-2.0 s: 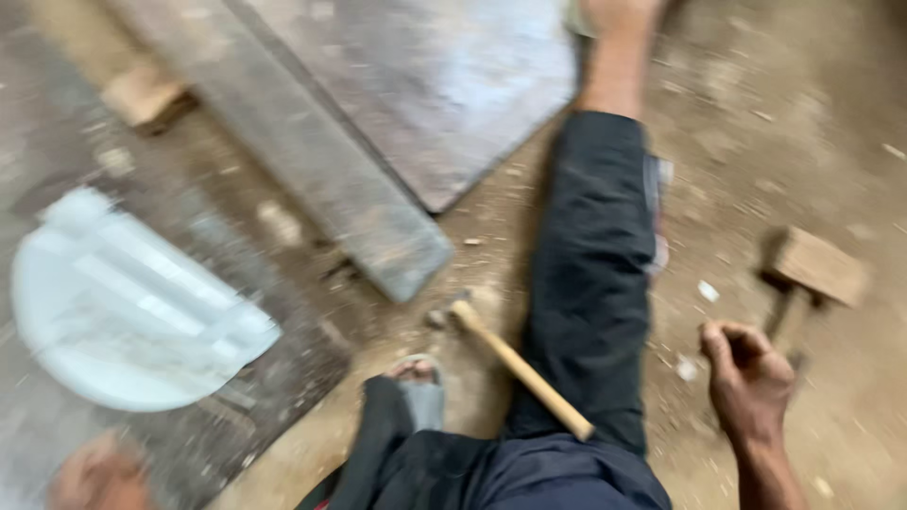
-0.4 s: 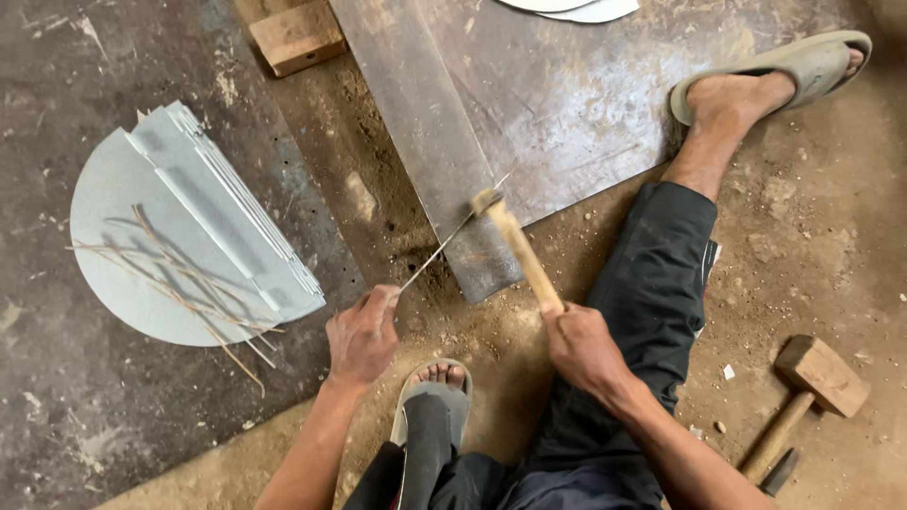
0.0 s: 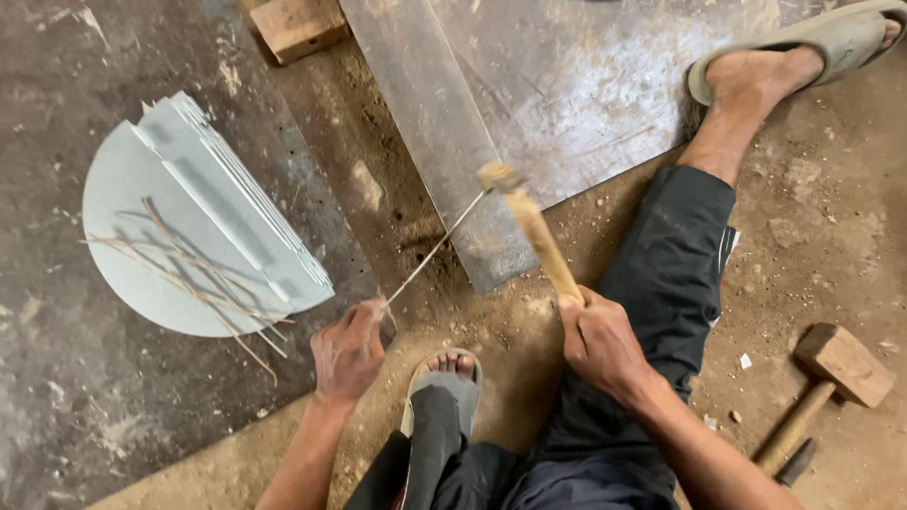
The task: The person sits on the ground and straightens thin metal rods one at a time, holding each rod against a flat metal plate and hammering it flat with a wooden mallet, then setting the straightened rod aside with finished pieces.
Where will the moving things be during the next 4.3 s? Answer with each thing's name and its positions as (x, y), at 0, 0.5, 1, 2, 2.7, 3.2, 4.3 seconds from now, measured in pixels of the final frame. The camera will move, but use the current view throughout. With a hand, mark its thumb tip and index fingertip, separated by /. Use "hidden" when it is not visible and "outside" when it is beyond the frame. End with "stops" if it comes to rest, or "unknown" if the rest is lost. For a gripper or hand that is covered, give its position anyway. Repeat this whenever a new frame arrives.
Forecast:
small hammer with wooden handle: (540, 241) (541, 238) (536, 240) (535, 225) (529, 248) (537, 239) (525, 207)
thin metal rod: (435, 251) (428, 252) (432, 242) (481, 178) (483, 172) (474, 190) (448, 264)
left hand: (373, 316)/(380, 305) (347, 331)/(357, 308) (360, 306)/(373, 286) (446, 254)/(451, 258) (448, 255)/(451, 260) (436, 265)/(433, 265) (427, 351)/(434, 351)
right hand: (564, 293)/(572, 318) (565, 289)/(574, 315) (560, 293)/(570, 316) (556, 276)/(568, 303) (554, 303)/(561, 316) (557, 295)/(565, 312) (549, 255)/(568, 278)

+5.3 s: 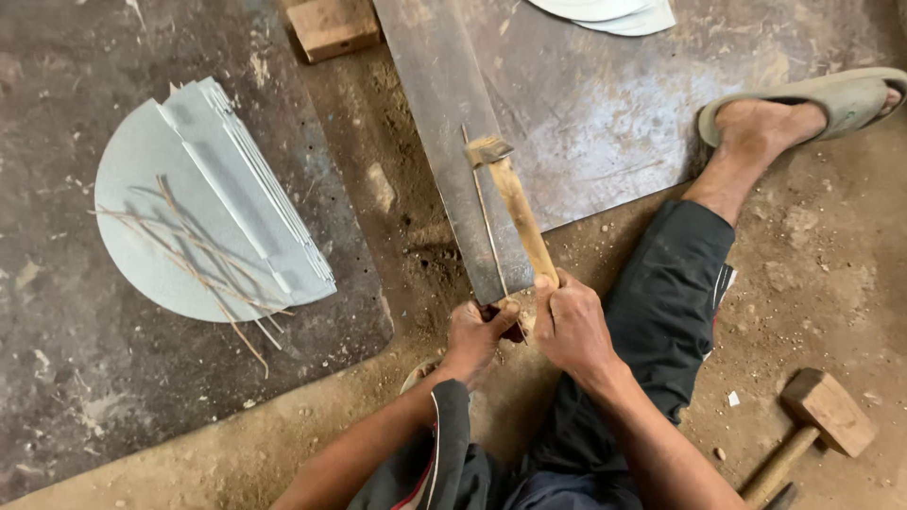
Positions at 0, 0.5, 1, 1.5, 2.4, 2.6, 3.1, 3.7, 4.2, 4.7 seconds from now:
small hammer with wooden handle: (520, 215) (542, 262) (553, 331) (551, 322) (520, 214) (509, 196) (545, 250) (537, 269) (535, 269) (525, 224)
thin metal rod: (489, 232) (490, 234) (487, 227) (487, 234) (488, 236) (486, 236) (447, 242) (502, 77) (474, 255) (481, 265)
left hand: (517, 305)/(515, 311) (514, 305)/(512, 313) (514, 306)/(513, 311) (513, 307)/(508, 313) (514, 309)/(510, 319) (515, 310)/(508, 318) (452, 298)/(463, 289) (508, 102)/(510, 84) (490, 301)/(495, 302) (497, 318)/(501, 325)
right hand: (537, 277)/(545, 298) (558, 324)/(561, 341) (570, 376)/(578, 391) (567, 372)/(571, 387) (537, 271)/(550, 296) (530, 252)/(543, 276) (558, 300)/(576, 333) (545, 319)/(557, 353) (545, 323)/(559, 357) (541, 293)/(545, 314)

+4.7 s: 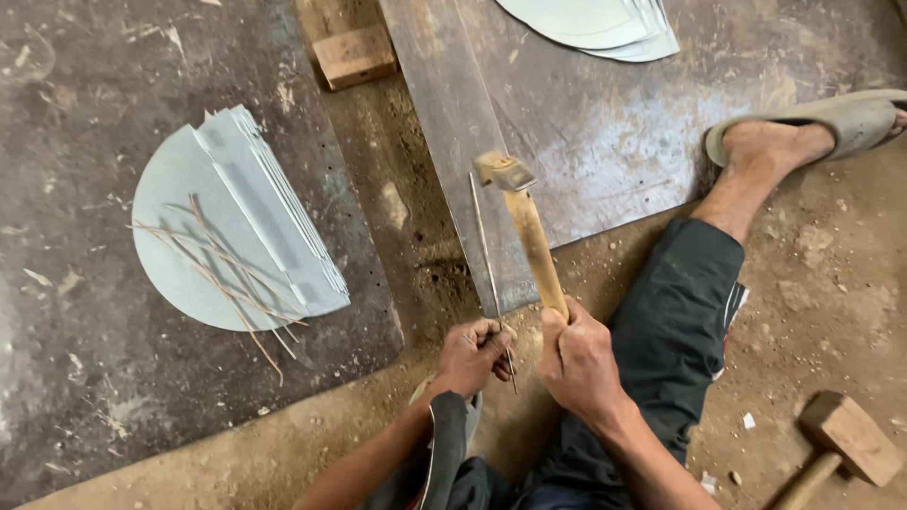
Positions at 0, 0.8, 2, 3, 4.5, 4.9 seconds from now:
small hammer with wooden handle: (534, 242) (543, 298) (524, 228) (548, 283) (532, 229) (540, 234)
left hand: (508, 334)/(511, 341) (511, 331)/(513, 338) (515, 337)/(512, 345) (514, 339)/(509, 345) (520, 329)/(512, 339) (522, 321)/(514, 337)
right hand: (549, 309)/(554, 331) (558, 353)/(559, 365) (541, 279)/(557, 311) (564, 339)/(571, 358) (546, 283)/(563, 315) (555, 289)/(570, 319)

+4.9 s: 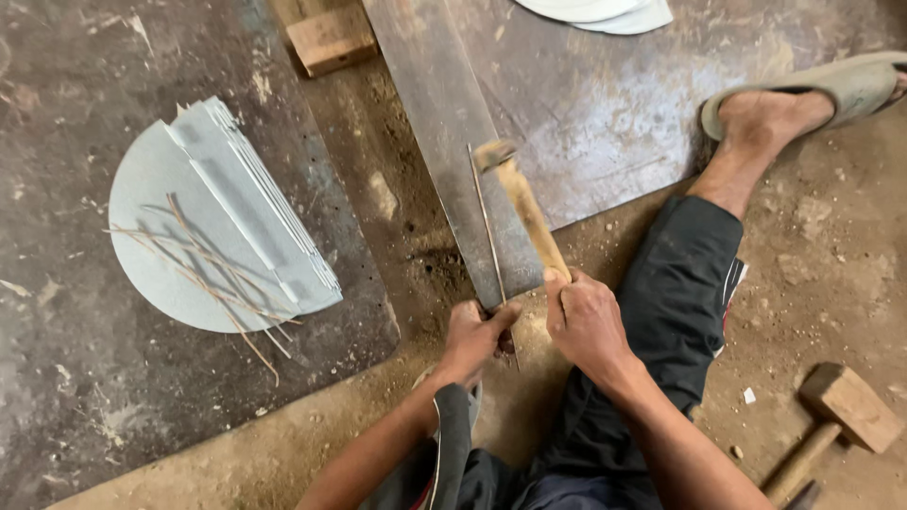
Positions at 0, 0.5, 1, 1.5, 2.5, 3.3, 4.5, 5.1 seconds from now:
small hammer with wooden handle: (531, 217) (558, 323) (661, 312) (673, 299) (530, 253) (531, 269) (523, 166) (519, 178)
thin metal rod: (493, 256) (489, 253) (508, 187) (518, 175) (538, 154) stops
thin metal rod: hidden hidden hidden hidden (156, 344) (183, 313) (448, 205) (453, 196)
left hand: (517, 307)/(509, 324) (514, 307)/(504, 324) (555, 253)/(543, 252) (580, 199)/(562, 169) (188, 389)/(187, 383) (206, 359)/(208, 357) (412, 271)/(409, 274) (425, 258)/(422, 264)
right hand: (548, 273)/(564, 302) (577, 363)/(587, 382) (662, 362)/(647, 402) (669, 336)/(651, 368) (539, 302)/(555, 322) (550, 332)/(544, 322) (537, 228)/(550, 253) (535, 233)/(550, 263)

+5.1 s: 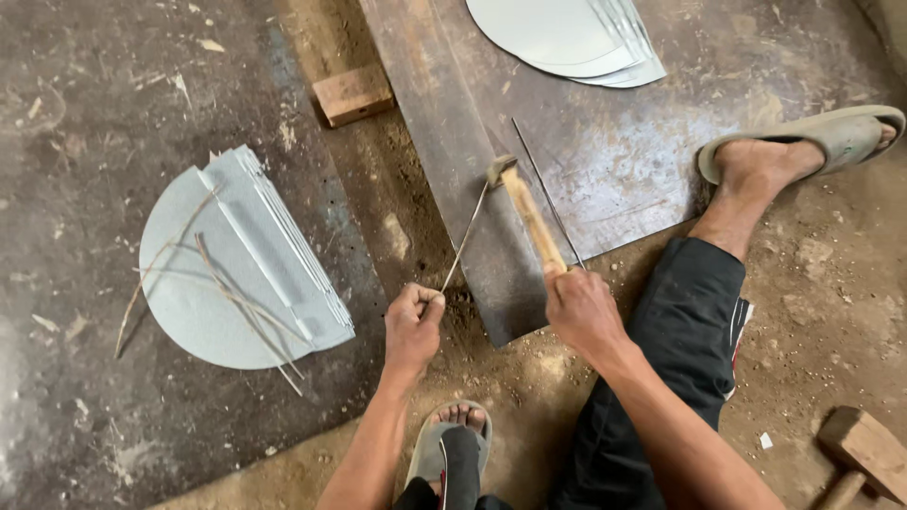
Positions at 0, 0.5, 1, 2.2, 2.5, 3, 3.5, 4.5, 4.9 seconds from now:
small hammer with wooden handle: (531, 222) (522, 237) (522, 254) (535, 228) (533, 219) (541, 216) (542, 228) (530, 255) (525, 258)
thin metal rod: (466, 238) (476, 225) (479, 220) (460, 248) (456, 251) (450, 257) (448, 258) (485, 218) (488, 212)
left hand: (439, 298)/(436, 304) (451, 286)/(450, 291) (457, 279)/(456, 286) (427, 315)/(424, 319) (418, 319)/(415, 322) (406, 318)/(402, 318) (403, 317)/(398, 318) (443, 259)/(437, 261) (446, 253)/(441, 255)
right hand: (548, 274)/(563, 305) (549, 291)/(560, 308) (546, 312)/(560, 333) (552, 285)/(561, 298) (551, 276)/(565, 300) (555, 273)/(573, 306) (557, 286)/(573, 312) (552, 307)/(572, 337) (547, 316)/(564, 338)

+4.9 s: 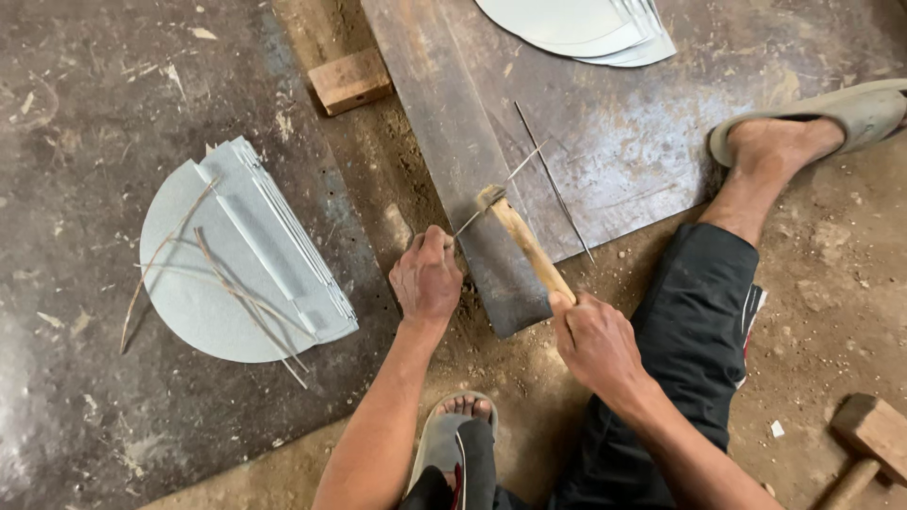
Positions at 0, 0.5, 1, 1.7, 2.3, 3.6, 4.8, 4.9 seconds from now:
small hammer with wooden handle: (529, 246) (559, 321) (557, 313) (550, 318) (549, 267) (575, 259) (539, 266) (549, 265)
thin metal rod: (490, 200) (407, 240) (437, 284) (483, 228) (470, 243) (443, 267) stops
left hand: (448, 244)/(443, 245) (420, 282)/(426, 270) (439, 265)/(439, 263) (439, 278)/(441, 277) (432, 277)/(430, 277) (387, 324)/(386, 317) (375, 325)/(376, 320) (378, 322)/(379, 319)
right hand: (552, 306)/(569, 328) (585, 366)/(595, 386) (533, 367)/(549, 374) (556, 362)/(569, 390) (571, 321)/(581, 350) (590, 313)/(595, 343) (567, 324)/(581, 349) (567, 322)/(578, 346)

